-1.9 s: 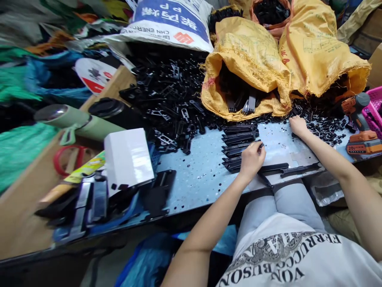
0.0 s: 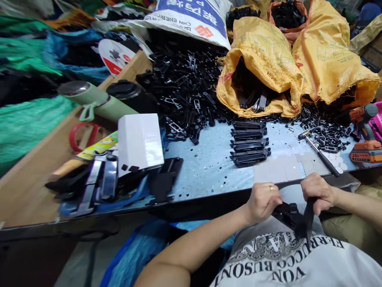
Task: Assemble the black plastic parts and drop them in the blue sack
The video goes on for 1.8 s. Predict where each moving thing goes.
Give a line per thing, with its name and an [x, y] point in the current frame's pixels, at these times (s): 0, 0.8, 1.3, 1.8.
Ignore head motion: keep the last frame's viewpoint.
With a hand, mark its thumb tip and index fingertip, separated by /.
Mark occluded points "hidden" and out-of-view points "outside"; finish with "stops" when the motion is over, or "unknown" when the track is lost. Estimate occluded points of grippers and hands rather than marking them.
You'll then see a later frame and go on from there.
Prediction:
black plastic handle base: [288, 212] [249, 169] [248, 173] [248, 173]
left hand: [278, 201]/[280, 206] [265, 145]/[251, 136] [266, 133]/[254, 125] [273, 137]/[263, 127]
right hand: [319, 219]/[310, 207] [355, 126]/[365, 124] unknown

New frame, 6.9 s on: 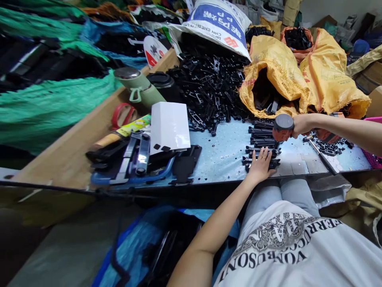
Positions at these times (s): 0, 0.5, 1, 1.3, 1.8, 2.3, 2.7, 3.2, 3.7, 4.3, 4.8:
orange cordless drill: [304, 128] [303, 136] [313, 153] [354, 138] [352, 138] [354, 138] [351, 149] [351, 149] [351, 149] hidden hidden
black plastic handle base: [261, 167] [261, 167] [261, 167] [263, 165] [266, 159] [261, 163] [258, 166] [259, 169] hidden hidden hidden
bunch of assembled black plastic handles: [263, 142] [263, 142] [263, 142] [263, 142] [263, 142] [263, 142] [263, 142] [263, 149] [261, 182] [187, 255] [196, 262]
left hand: [275, 170]/[271, 152] [274, 167]/[270, 151] [273, 166]/[270, 152] [274, 162]/[273, 160] [274, 161]/[270, 159] unknown
right hand: [293, 140]/[291, 136] [294, 148]/[295, 146] [309, 161]/[305, 158] [341, 134]/[343, 135] [346, 130]/[348, 134] [351, 129]/[361, 126] [277, 132]/[276, 129] [265, 136]/[262, 127] [252, 178]/[251, 155] [188, 264]/[191, 228] [231, 236]/[231, 225]

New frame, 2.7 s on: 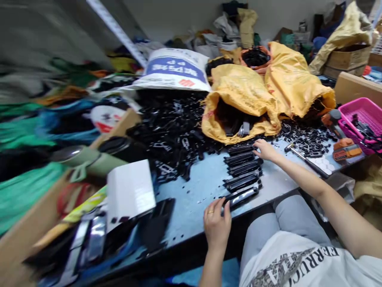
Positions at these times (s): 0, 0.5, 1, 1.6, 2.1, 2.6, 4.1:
bunch of assembled black plastic handles: [242, 169] [246, 174] [248, 216] outside outside outside hidden
left hand: [228, 203]/[227, 199] [252, 221]/[258, 225] [241, 228]/[242, 220] outside outside [191, 265]/[189, 271] [215, 142]/[209, 136]
right hand: [255, 151]/[254, 148] [243, 160]/[239, 150] [233, 218]/[231, 188] outside outside/[234, 272] [230, 281]/[224, 268] [239, 210]/[236, 212]

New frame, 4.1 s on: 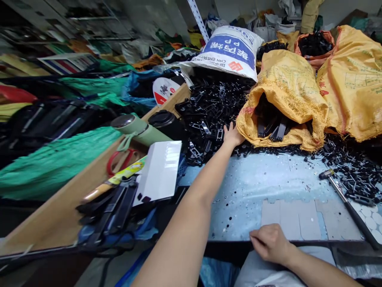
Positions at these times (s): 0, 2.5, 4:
black plastic handle base: hidden [275, 131] [307, 192]
left hand: [247, 136]/[244, 128] [277, 136]/[275, 126] [274, 218]/[272, 205]
right hand: [254, 240]/[250, 240] [302, 130]/[307, 134] [285, 203]/[288, 209]

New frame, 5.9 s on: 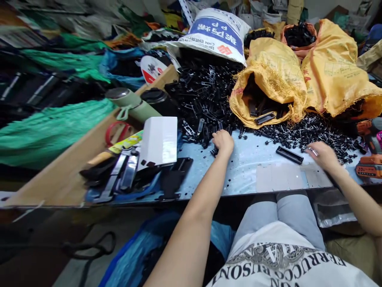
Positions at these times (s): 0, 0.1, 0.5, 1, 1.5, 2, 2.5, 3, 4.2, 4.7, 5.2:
black plastic handle base: [289, 155] [288, 156] [282, 161] [284, 175] [289, 173] [282, 166] [276, 175] [271, 175] [264, 177] [263, 178] [269, 174]
black plastic end piece: hidden hidden [249, 153] [263, 162] [275, 168] [276, 164] [270, 181] hidden hidden hidden [266, 182]
right hand: [310, 150]/[310, 147] [291, 157]/[292, 151] [280, 157]/[277, 151] [280, 178]/[277, 168] [285, 167]/[280, 156] [280, 170]/[279, 153] [304, 136]/[304, 131] [333, 118]/[330, 116] [292, 187]/[296, 182] [293, 181]/[296, 176] [292, 149]/[290, 148]

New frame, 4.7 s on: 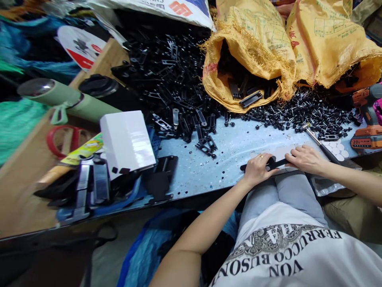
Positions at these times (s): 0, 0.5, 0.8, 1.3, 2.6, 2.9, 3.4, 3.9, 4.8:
black plastic handle base: [257, 165] [262, 160] [262, 159] [264, 158] [270, 190] [262, 161] [258, 162] [272, 201] [246, 133]
black plastic handle strap: [282, 163] [278, 163] [278, 163] [278, 163] [279, 190] [273, 159] [267, 165] [277, 203] hidden
black plastic handle base: [251, 99] [251, 99] [251, 99] [251, 99] [251, 99] [251, 99] [251, 99] [251, 99] [242, 99]
left hand: [279, 171]/[274, 159] [254, 131]/[257, 130] [241, 160]/[245, 160] [249, 164]/[251, 160] [256, 176]/[261, 186] [254, 154]/[249, 162] [256, 158]/[251, 166] [255, 211]/[272, 187] [224, 114]/[222, 114]
right hand: [287, 164]/[290, 159] [284, 131]/[282, 130] [279, 148]/[278, 148] [277, 154]/[275, 153] [287, 182]/[288, 179] [265, 168]/[272, 154] [271, 172]/[278, 159] [278, 177]/[262, 176] [243, 107]/[241, 99]

